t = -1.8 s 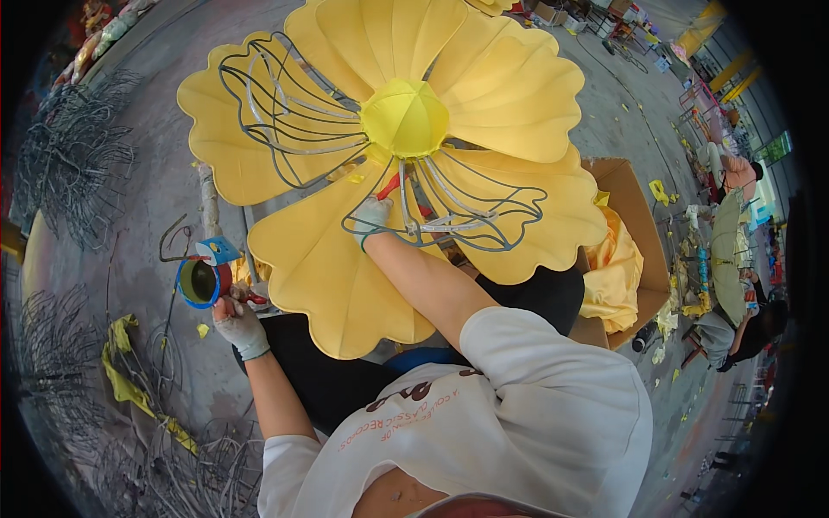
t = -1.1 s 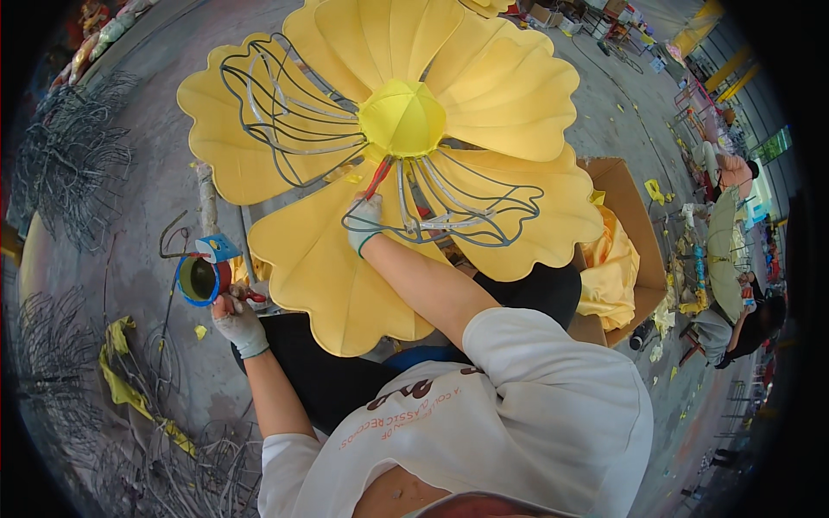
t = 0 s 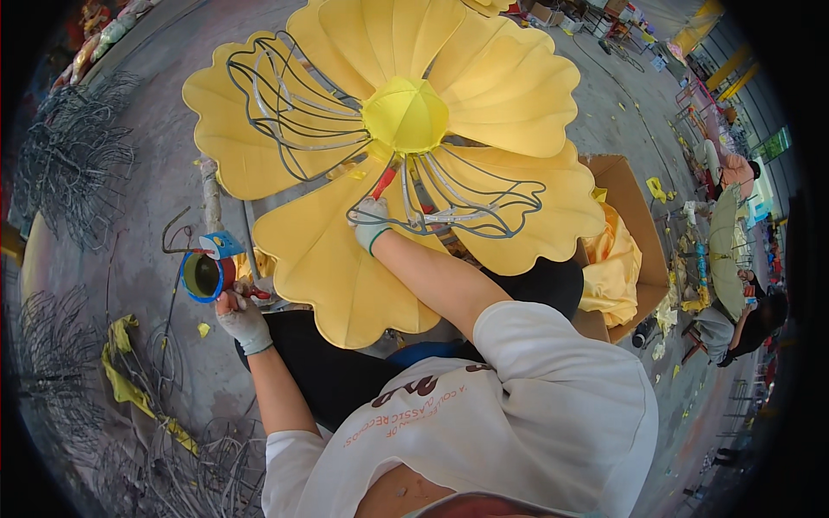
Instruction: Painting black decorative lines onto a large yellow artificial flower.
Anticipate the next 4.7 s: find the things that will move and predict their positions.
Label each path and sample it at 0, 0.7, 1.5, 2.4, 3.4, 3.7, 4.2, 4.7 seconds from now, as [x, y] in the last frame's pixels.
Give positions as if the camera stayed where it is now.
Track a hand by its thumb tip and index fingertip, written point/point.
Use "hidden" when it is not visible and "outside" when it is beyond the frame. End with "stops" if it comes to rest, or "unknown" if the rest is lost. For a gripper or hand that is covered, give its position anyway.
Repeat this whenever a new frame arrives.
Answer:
red paintbrush with yellow handle tip: [383, 183] [374, 174] [388, 179] [396, 176] [383, 172] [363, 200] [411, 174] [409, 147]
right hand: [378, 197]/[378, 197] [362, 188]/[360, 192] [371, 187]/[366, 191] [381, 177]/[371, 180] [363, 187]/[363, 186] [341, 222]/[341, 223] [449, 217]/[437, 185] [424, 147]/[422, 142]

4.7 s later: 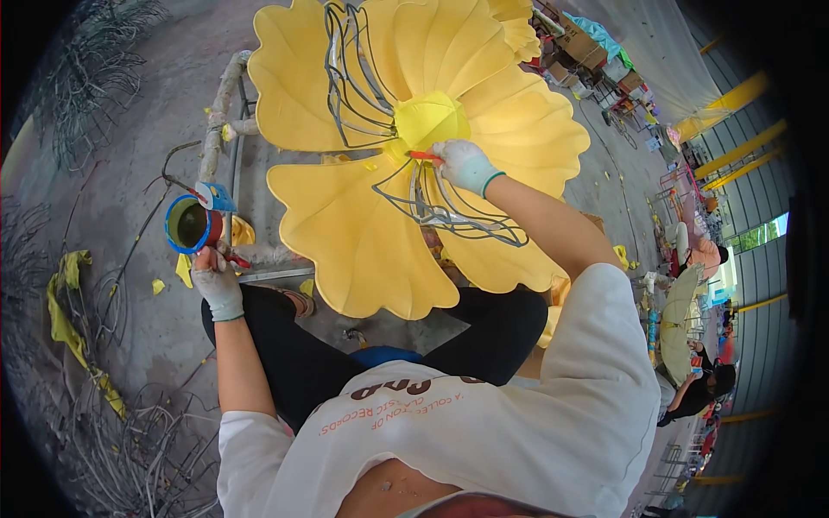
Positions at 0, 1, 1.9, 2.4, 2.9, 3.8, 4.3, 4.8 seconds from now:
red paintbrush with yellow handle tip: [426, 157] [431, 143] [408, 142] [430, 155] [435, 155] [422, 149] [415, 163] [416, 184]
left hand: [211, 251]/[214, 262] [204, 250]/[209, 269] [215, 249]/[213, 245] [209, 247]/[211, 255] [208, 248]/[214, 266] stops
right hand: [441, 161]/[439, 155] [446, 143]/[447, 137] [431, 129]/[429, 134] [438, 147]/[441, 148] [441, 149]/[447, 146] [432, 136]/[437, 142] [427, 142]/[433, 147] [434, 170]/[433, 164]

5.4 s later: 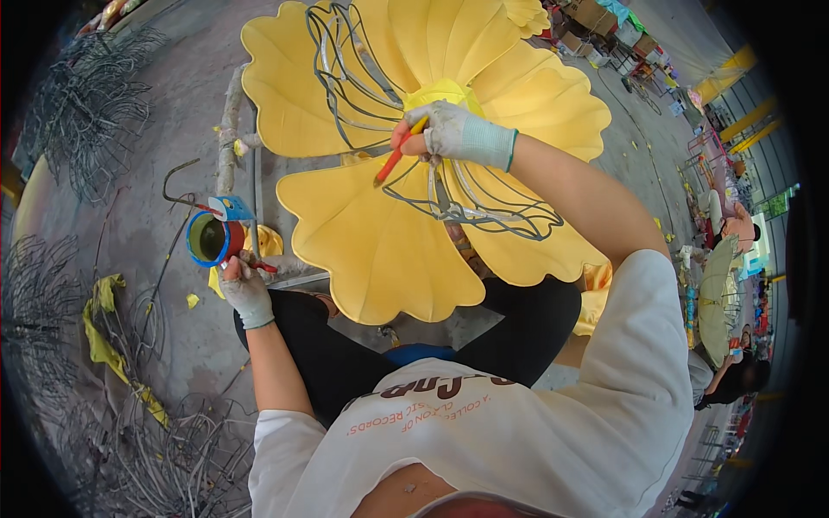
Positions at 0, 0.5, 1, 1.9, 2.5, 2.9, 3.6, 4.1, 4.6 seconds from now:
red paintbrush with yellow handle tip: [396, 153] [446, 169] [440, 157] [390, 166] [428, 227] [479, 254] [439, 273] [460, 244] [461, 246]
right hand: [412, 138]/[407, 141] [443, 149]/[437, 155] [446, 124]/[453, 123] [394, 150]/[396, 148] [421, 273]/[419, 271] [472, 283]/[474, 272] [457, 291]/[458, 281] [471, 277]/[470, 271] [478, 274]/[477, 265]

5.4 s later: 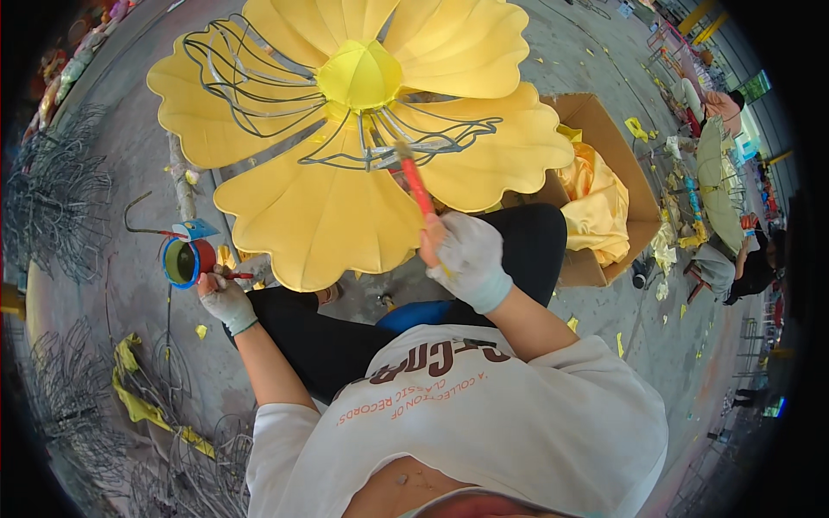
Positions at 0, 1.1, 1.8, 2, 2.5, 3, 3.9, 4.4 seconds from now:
red paintbrush with yellow handle tip: [420, 193] [468, 205] [533, 171] [517, 189] [462, 190] [469, 165] [451, 170] [461, 183]
red cup with blue rim and wire hook: [187, 262] [188, 260] [190, 257] [190, 259] [189, 258] [188, 264] [187, 268] [170, 284]
left hand: [205, 276]/[214, 286] [202, 270]/[213, 286] [206, 269]/[211, 281] [205, 269]/[211, 281] [202, 273]/[213, 286] [200, 278]/[212, 291] [201, 280]/[213, 294] [180, 309]/[198, 321]
right hand: [434, 233]/[426, 217] [484, 235]/[490, 219] [533, 197]/[528, 195] [542, 193]/[536, 193] [481, 185]/[481, 189] [498, 167]/[493, 172] [481, 175]/[481, 176] [478, 213]/[481, 197]

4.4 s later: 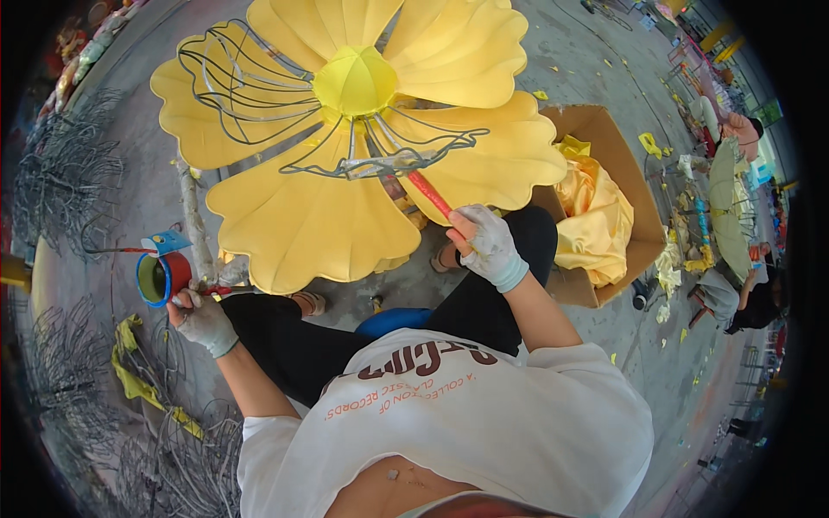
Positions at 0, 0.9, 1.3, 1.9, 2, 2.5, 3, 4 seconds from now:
red paintbrush with yellow handle tip: [435, 199] [517, 170] [592, 237] [512, 279] [522, 264] [516, 251] [525, 276] [499, 240]
red cup with blue rim and wire hook: [162, 277] [233, 369] [389, 320] [468, 262] [462, 262] [461, 261] [464, 267] [451, 277]
left hand: [170, 301]/[186, 312] [256, 410]/[293, 422] [406, 361]/[426, 377] [481, 298]/[487, 315] [478, 297]/[484, 314] [479, 295]/[488, 310] [480, 302]/[486, 317] [465, 307]/[477, 323]
right hand: [452, 230]/[454, 215] [520, 186]/[520, 175] [617, 253]/[620, 238] [521, 280]/[518, 270] [534, 268]/[530, 260] [553, 242]/[541, 237] [548, 286]/[540, 272] [542, 208]/[526, 231]

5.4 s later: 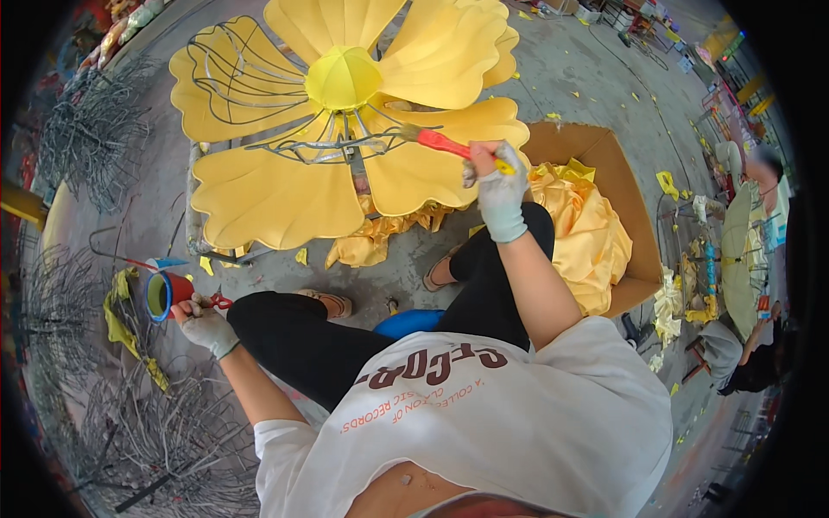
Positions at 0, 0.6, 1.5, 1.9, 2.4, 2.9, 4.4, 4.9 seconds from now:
red paintbrush with yellow handle tip: [453, 148] [466, 147] [462, 148] [472, 146] [433, 155] [401, 159] [462, 154] [473, 151]
red cup with blue rim and wire hook: [168, 295] [188, 272] [185, 281] stops
left hand: [172, 305]/[190, 313] [193, 284]/[204, 294] [198, 288]/[206, 298] stops
right hand: [469, 156]/[470, 153] [479, 148]/[478, 148] [469, 157]/[472, 152] [470, 161]/[473, 155] [436, 166]/[438, 160] [415, 155]/[416, 152] [465, 178]/[470, 165] [478, 164]/[479, 162]

